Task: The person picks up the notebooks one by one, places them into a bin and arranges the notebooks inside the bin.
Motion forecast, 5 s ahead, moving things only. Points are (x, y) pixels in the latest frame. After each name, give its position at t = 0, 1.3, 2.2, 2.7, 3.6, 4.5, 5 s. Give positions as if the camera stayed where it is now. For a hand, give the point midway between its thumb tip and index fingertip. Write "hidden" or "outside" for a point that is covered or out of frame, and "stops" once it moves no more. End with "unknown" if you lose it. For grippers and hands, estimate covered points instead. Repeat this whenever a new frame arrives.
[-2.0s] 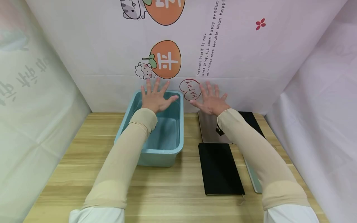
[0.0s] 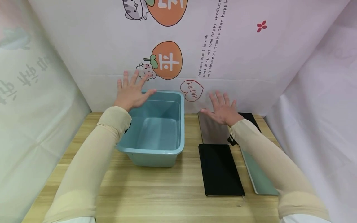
left hand: (155, 81) (140, 90) unknown
right hand: (210, 101) (214, 109) (222, 117) (223, 125) (225, 136) (227, 148) (225, 158)

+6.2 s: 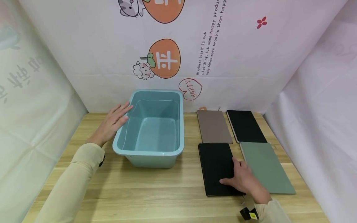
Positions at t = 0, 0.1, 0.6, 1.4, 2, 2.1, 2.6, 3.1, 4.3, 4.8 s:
black notebook: (220, 169) (220, 169) (221, 169) (219, 168) (219, 165) (219, 164) (219, 155) (222, 144) (213, 118) (205, 116)
right hand: (231, 168) (231, 168) (233, 168) (234, 163) (236, 158) (236, 157) (239, 149) (242, 139) (234, 116) (226, 113)

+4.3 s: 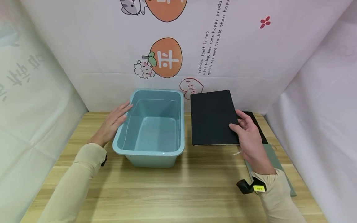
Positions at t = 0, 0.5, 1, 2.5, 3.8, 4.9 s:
black notebook: (214, 118) (206, 117) (200, 112) (171, 98) (154, 94) (152, 107)
right hand: (236, 116) (228, 114) (222, 110) (194, 96) (176, 93) (172, 101)

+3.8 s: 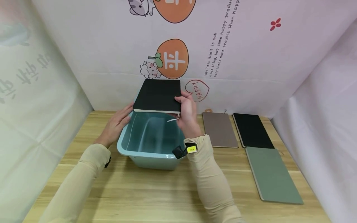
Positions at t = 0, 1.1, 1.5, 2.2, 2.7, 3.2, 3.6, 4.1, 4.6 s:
black notebook: (160, 95) (158, 108) (158, 111) (155, 120) (151, 127) (161, 137) stops
right hand: (182, 94) (178, 102) (177, 104) (169, 108) (163, 116) (161, 114) (161, 111) (162, 104) (172, 95)

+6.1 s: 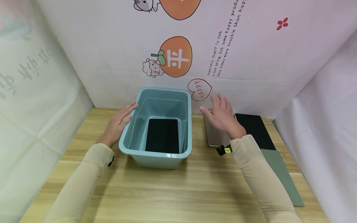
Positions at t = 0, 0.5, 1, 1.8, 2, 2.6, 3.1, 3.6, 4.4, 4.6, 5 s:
right hand: (210, 101) (216, 108) (221, 117) (226, 126) (226, 128) (229, 134) (229, 137) (230, 137) (234, 129) (237, 127) (238, 126)

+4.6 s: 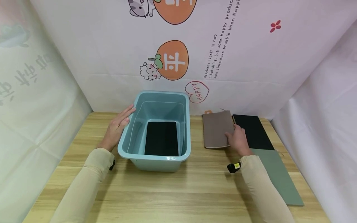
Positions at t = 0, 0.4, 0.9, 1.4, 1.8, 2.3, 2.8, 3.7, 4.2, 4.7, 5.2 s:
taupe brown notebook: (218, 129) (218, 130) (218, 127) (220, 126) (221, 122) (222, 118) (222, 112) (220, 105) (213, 102) (206, 101) (197, 102)
right hand: (235, 128) (236, 127) (237, 125) (241, 124) (243, 122) (245, 117) (246, 112) (246, 105) (238, 102) (232, 101) (222, 100)

